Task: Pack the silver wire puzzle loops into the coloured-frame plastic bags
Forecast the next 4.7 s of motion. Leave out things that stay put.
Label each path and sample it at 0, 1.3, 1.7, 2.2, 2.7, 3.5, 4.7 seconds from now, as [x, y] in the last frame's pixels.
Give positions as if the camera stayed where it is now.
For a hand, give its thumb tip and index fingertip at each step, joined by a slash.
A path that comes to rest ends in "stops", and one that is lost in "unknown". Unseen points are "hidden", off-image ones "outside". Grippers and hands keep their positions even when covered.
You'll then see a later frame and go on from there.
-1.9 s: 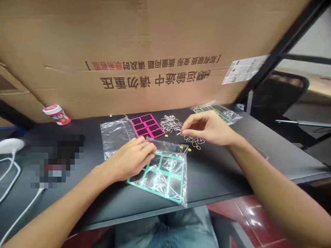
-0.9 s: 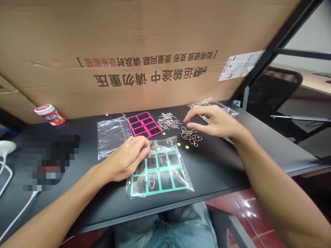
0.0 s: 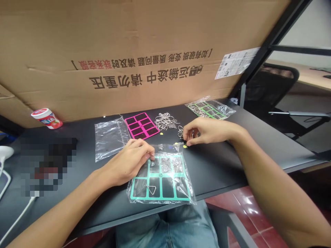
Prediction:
round silver wire loop: [185, 141] [158, 199] [158, 199] [158, 199] [158, 199] hidden hidden
silver wire puzzle loop: hidden [179, 135] [178, 135] [169, 147] [161, 189] stops
silver wire puzzle loop: hidden hidden hidden hidden [176, 137] [160, 170] [160, 170]
right hand: [188, 146]/[187, 143] [182, 142]/[181, 139] [184, 131]/[181, 135] [171, 143]/[167, 144] [177, 141]/[178, 140] [186, 123]/[187, 123] [174, 135]/[175, 136]

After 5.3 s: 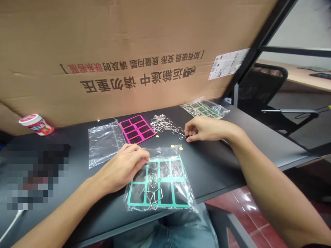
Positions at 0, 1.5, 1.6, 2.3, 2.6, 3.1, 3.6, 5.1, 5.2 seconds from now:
right hand: [189, 142]/[190, 139] [184, 149]/[184, 143] [184, 150]/[185, 143] [173, 132]/[170, 130] [178, 131]/[179, 132] [168, 131]/[168, 132] [189, 135]/[191, 131] [172, 133]/[172, 130] [174, 133]/[173, 133]

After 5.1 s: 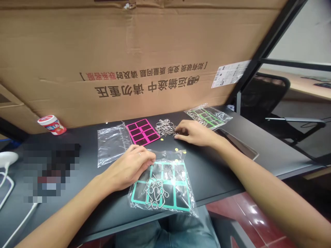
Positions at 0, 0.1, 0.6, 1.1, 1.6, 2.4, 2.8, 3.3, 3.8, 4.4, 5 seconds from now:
silver wire puzzle loop: [175, 132] [175, 133] [176, 134] [175, 134] [169, 155] hidden hidden hidden hidden hidden hidden
right hand: [176, 136]/[176, 133] [178, 136]/[176, 136] [178, 136]/[179, 138] [179, 130]/[179, 130] [173, 155]/[171, 153] [175, 137]/[176, 137] [169, 144]/[167, 143] [169, 138]/[169, 139] [170, 130]/[169, 131] [169, 150]/[164, 146] [178, 137]/[174, 138]

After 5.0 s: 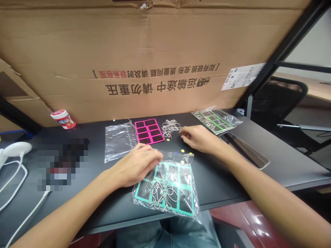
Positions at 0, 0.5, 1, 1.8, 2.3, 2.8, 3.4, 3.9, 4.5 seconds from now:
right hand: [184, 137]/[181, 138] [173, 144]/[170, 146] [172, 140]/[163, 138] [177, 134]/[180, 134] [176, 153]/[180, 150] [175, 141]/[175, 141] [173, 142]/[176, 139] [172, 143]/[168, 138] [173, 143]/[170, 141]

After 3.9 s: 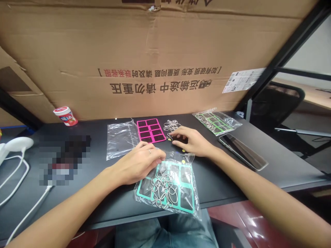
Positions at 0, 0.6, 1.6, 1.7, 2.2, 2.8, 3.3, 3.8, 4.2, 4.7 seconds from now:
plastic bag with teal frame: [166, 184] [166, 184] [167, 185] [166, 183] [166, 184] [162, 155] [167, 149] [167, 151] [173, 151] [193, 138]
left hand: [161, 159]/[162, 163] [161, 160]/[161, 163] [161, 160]/[161, 163] [161, 160]/[161, 163] [161, 160]/[162, 163] [151, 145]/[155, 140] [147, 139]/[149, 139] [146, 140]/[149, 142] [153, 143]/[153, 137] [131, 130]/[128, 131]
right hand: [174, 143]/[170, 137] [174, 142]/[172, 140] [177, 140]/[177, 141] [177, 140]/[177, 142] [176, 154]/[175, 155] [178, 146]/[172, 134] [186, 133]/[182, 133] [188, 131]/[184, 134] [184, 139]/[180, 137] unknown

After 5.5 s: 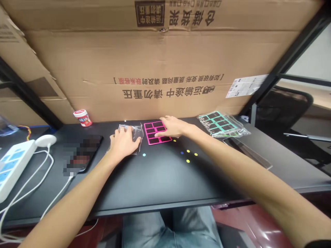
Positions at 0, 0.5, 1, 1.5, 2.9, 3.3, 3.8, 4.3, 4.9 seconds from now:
pink grid frame: [158, 132] [152, 124] [144, 124] [148, 130] [150, 147] [148, 149] [153, 147] [153, 147] [150, 148]
clear plastic bag: [128, 138] [126, 143] [129, 142] [131, 140] [149, 145] [150, 147] stops
silver wire puzzle loop: hidden hidden hidden hidden hidden hidden [174, 126] [172, 131] [158, 137]
left hand: [140, 137]/[132, 131] [138, 140]/[134, 137] [137, 137]/[138, 140] [139, 137]/[139, 139] [153, 138]/[149, 141] [155, 144]/[152, 146] [157, 142]/[152, 145] stops
right hand: [156, 137]/[159, 122] [158, 125]/[160, 118] [152, 125]/[157, 121] [158, 135]/[155, 121] [156, 140]/[155, 139] [172, 130]/[172, 128] [176, 130]/[175, 132] [172, 131]/[171, 129] [163, 131]/[161, 132]

